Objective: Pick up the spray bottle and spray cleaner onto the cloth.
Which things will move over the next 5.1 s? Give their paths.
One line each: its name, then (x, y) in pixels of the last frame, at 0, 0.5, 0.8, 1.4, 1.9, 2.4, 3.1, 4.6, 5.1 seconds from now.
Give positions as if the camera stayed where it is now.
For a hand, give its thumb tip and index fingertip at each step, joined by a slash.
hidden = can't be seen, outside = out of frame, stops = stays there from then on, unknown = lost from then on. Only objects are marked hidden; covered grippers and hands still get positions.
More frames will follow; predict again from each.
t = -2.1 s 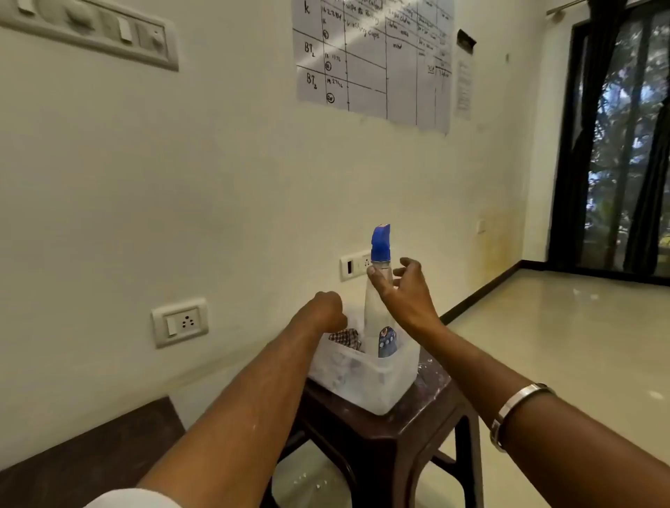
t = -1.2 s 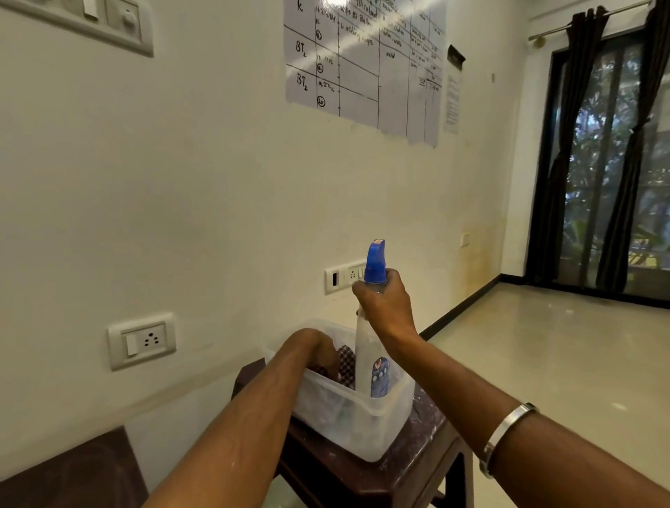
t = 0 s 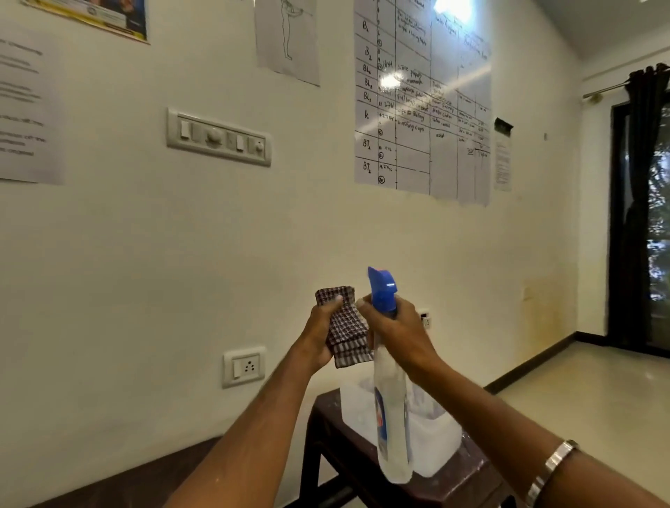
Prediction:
clear spray bottle with blue nozzle: (389, 377) (366, 419) (374, 423) (371, 438) (374, 454) (390, 464) (383, 463) (425, 365) (429, 371)
folded checkered cloth: (344, 327) (330, 326) (333, 331) (332, 332) (329, 333) (331, 336) (331, 336) (373, 337) (371, 345)
left hand: (342, 297)/(353, 305) (307, 293)/(343, 305) (310, 296)/(346, 307) (305, 294)/(341, 308) (303, 296)/(341, 311) (301, 297)/(338, 311) (303, 297)/(341, 311) (366, 302)/(369, 310) (363, 309)/(366, 319)
right hand: (357, 301)/(359, 305) (333, 334)/(333, 345) (345, 337)/(344, 351) (337, 355)/(338, 366) (335, 369)/(338, 380) (350, 377)/(355, 389) (343, 382)/(347, 393) (405, 308)/(419, 314) (419, 313)/(464, 306)

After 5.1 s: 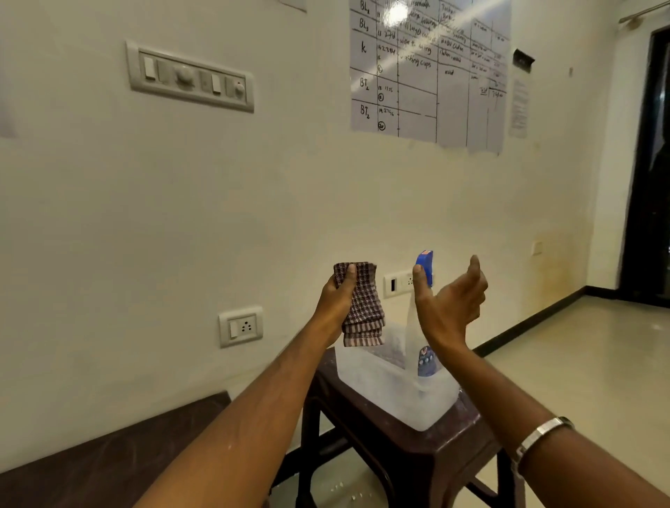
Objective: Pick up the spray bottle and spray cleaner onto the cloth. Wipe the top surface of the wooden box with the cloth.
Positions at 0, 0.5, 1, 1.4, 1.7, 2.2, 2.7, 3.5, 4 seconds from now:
folded checkered cloth: (362, 304) (341, 316) (246, 339) (171, 398) (183, 418) (196, 413) (194, 414) (201, 405) (212, 400)
left hand: (355, 265)/(360, 277) (331, 272)/(341, 283) (231, 281)/(234, 302) (143, 383)/(117, 377) (82, 498)/(73, 477) outside/(90, 495) outside/(90, 494) outside/(90, 499) outside/(90, 503)
right hand: (416, 268)/(466, 259) (365, 288)/(342, 304) (263, 310)/(233, 309) (173, 369)/(182, 362) (170, 414)/(191, 392) (187, 421)/(201, 397) (188, 413)/(194, 393) (192, 405)/(200, 388) (208, 399)/(214, 387)

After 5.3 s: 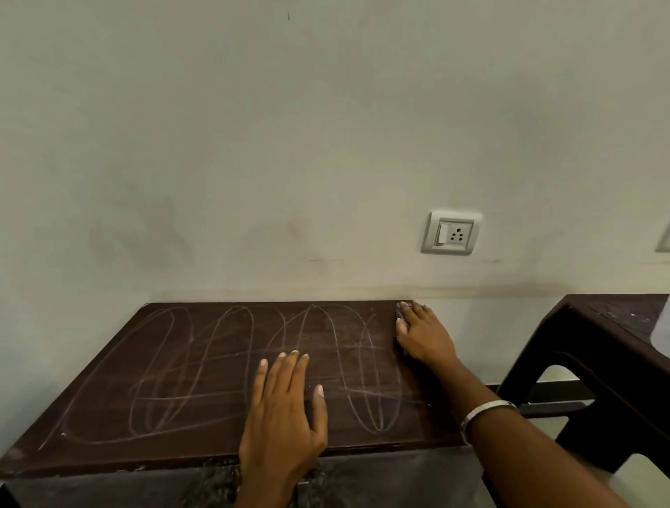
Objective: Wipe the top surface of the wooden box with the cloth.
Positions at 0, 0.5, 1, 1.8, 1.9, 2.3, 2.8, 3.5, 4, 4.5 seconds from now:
folded checkered cloth: (408, 317) (419, 329) (419, 341) (416, 363) (410, 365) (449, 375) (378, 381) (363, 379) (344, 367) (373, 353)
left hand: (322, 389)/(309, 361) (320, 390)/(307, 364) (318, 389)/(303, 365) (319, 390)/(304, 363) (318, 391)/(304, 362) (307, 395)/(296, 366) (293, 394)/(284, 363) (262, 393)/(253, 364) stops
right hand: (398, 318)/(401, 303) (407, 330)/(410, 313) (410, 343)/(412, 323) (402, 369)/(407, 342) (395, 374)/(399, 345) (435, 381)/(440, 354) (366, 394)/(369, 359) (353, 389)/(357, 355) (330, 374)/(338, 343) (357, 357)/(367, 332)

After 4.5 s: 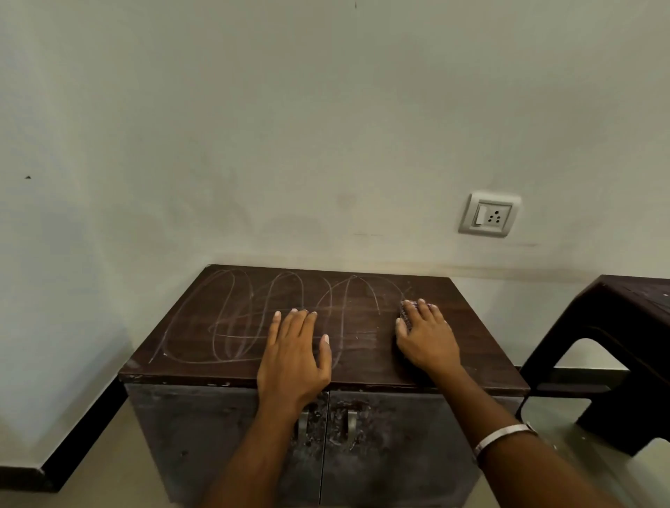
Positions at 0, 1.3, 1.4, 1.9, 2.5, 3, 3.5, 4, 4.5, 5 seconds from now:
folded checkered cloth: (412, 316) (409, 296) (390, 293) (412, 290) (402, 284) (375, 277) (364, 276) (376, 278) (402, 291) (395, 306)
right hand: (398, 318)/(407, 298) (398, 298)/(404, 282) (381, 296)/(386, 281) (402, 292)/(407, 277) (393, 284)/(396, 272) (365, 278)/(370, 266) (353, 276)/(360, 265) (365, 279)/(372, 267) (394, 292)/(400, 279) (386, 309)/(389, 292)

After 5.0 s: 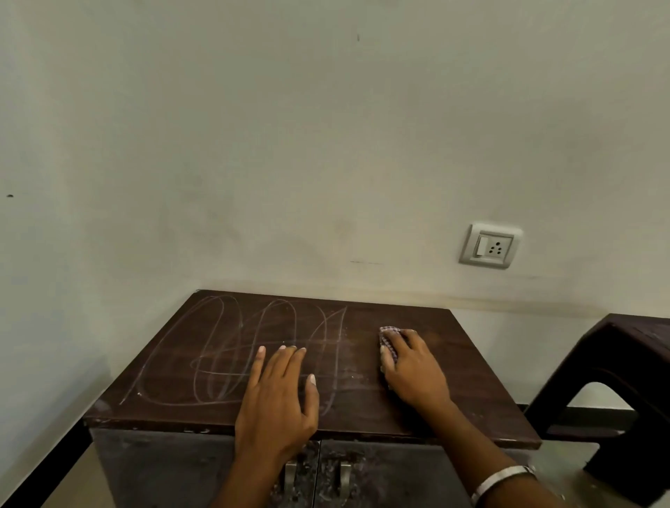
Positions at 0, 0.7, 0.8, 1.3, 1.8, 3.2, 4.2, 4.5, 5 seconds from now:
folded checkered cloth: (394, 341) (410, 367) (447, 372) (360, 374) (373, 371) (339, 340) (349, 327) (334, 326) (347, 318)
left hand: (314, 377)/(305, 353) (309, 376)/(301, 353) (299, 375)/(291, 353) (294, 375)/(286, 349) (272, 372)/(267, 347) (258, 376)/(254, 353) (257, 371)/(254, 353) (256, 358)/(251, 360) (257, 375)/(255, 353)
right hand: (384, 345)/(387, 326) (397, 374)/(400, 350) (434, 380)/(438, 357) (339, 384)/(349, 354) (348, 380)/(360, 353) (320, 347)/(329, 324) (331, 338)/(331, 328) (316, 332)/(324, 312) (332, 320)/(340, 303)

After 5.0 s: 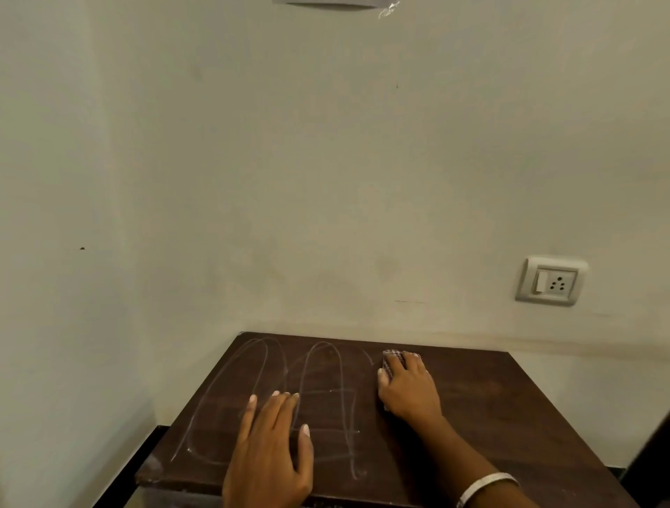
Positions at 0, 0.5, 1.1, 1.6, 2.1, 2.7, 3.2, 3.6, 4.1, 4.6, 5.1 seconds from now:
folded checkered cloth: (396, 363) (400, 356) (384, 347) (368, 347) (345, 359) (338, 375) (324, 397) (392, 407) (374, 428) (279, 427) (312, 416)
left hand: (308, 432)/(303, 404) (311, 431)/(304, 401) (312, 429)/(306, 396) (311, 428)/(304, 393) (307, 427)/(301, 394) (305, 428)/(298, 394) (299, 428)/(295, 396) (296, 429)/(292, 398) (263, 427)/(262, 399) (228, 421)/(230, 392) (213, 419)/(216, 393)
right hand: (380, 366)/(388, 347) (387, 357)/(394, 340) (370, 349)/(377, 333) (357, 348)/(362, 333) (332, 363)/(339, 343) (325, 382)/(332, 358) (306, 409)/(314, 379) (373, 417)/(381, 388) (353, 442)/(362, 405) (250, 445)/(267, 405) (281, 430)/(300, 396)

